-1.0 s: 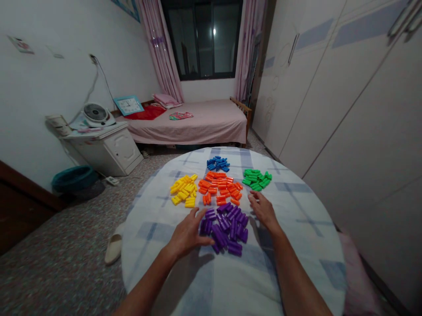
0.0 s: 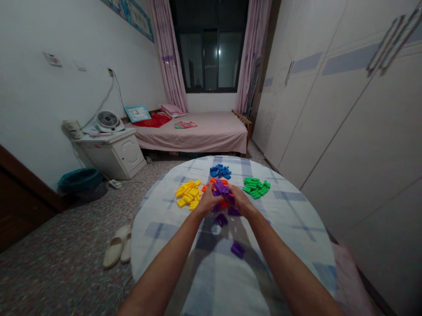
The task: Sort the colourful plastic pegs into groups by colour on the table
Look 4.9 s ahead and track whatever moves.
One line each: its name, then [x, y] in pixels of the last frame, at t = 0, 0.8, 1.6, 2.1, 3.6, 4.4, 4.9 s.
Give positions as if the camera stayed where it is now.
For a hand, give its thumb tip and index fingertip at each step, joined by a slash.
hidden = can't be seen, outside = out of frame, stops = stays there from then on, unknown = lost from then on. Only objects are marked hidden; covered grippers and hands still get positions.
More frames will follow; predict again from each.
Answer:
bunch of purple pegs: [223, 192] [224, 205] [221, 195] [220, 196] [228, 192] [221, 190] [221, 190]
bunch of yellow pegs: [189, 194] [189, 194] [189, 194] [193, 194] [211, 198] [205, 200] [205, 200]
bunch of orange pegs: [214, 185] [214, 185] [214, 185] [214, 185] [228, 182] [221, 178] [221, 178]
left hand: [226, 197]/[220, 186] [223, 228]/[222, 217] [210, 184]/[205, 178] [187, 186]/[185, 184] [222, 172]/[224, 175] [202, 179]/[203, 181] [201, 179]/[203, 182]
right hand: [229, 187]/[226, 188] [240, 223]/[241, 213] [234, 186]/[237, 180] [238, 191]/[240, 186] [238, 193]/[238, 188] [239, 192]/[239, 189] [265, 178]/[267, 176]

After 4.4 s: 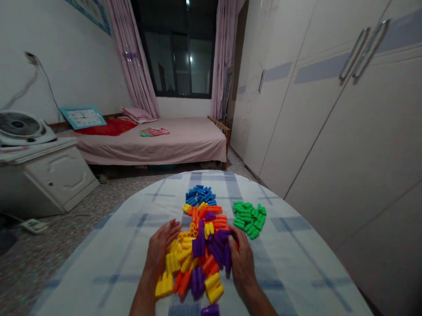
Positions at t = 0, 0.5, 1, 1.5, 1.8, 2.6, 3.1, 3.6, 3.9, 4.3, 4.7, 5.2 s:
bunch of green pegs: [249, 218] [249, 218] [245, 219] [235, 228] [219, 236] [224, 237] [217, 239] [197, 242] stops
bunch of blue pegs: [200, 196] [200, 196] [200, 196] [200, 196] [200, 196] [200, 196] [200, 196] [200, 196] [199, 197] [195, 202] [191, 208] [194, 211]
bunch of orange pegs: [210, 225] [210, 225] [210, 225] [210, 225] [210, 225] [210, 225] [210, 225] [188, 218] [186, 267] stops
right hand: [231, 236]/[228, 227] [263, 207]/[263, 201] [246, 201]/[243, 200] [236, 208]/[231, 208] [217, 219]/[210, 218] [226, 208]/[221, 208] [219, 205]/[213, 203] [200, 214]/[191, 211] [193, 184]/[193, 181] unknown

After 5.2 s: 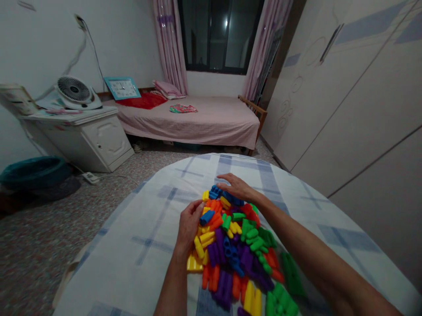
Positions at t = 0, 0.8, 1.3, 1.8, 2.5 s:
bunch of yellow pegs: [202, 242] [211, 226] [205, 232] stops
bunch of green pegs: [255, 240] [255, 240] [268, 266] [273, 293] [271, 283]
bunch of blue pegs: [226, 197] [238, 209] [230, 218] [229, 228] [229, 228]
right hand: [218, 185]/[215, 179] [245, 195]/[240, 192] [235, 203]/[228, 204] [282, 227]/[272, 219] [291, 229]/[278, 226]

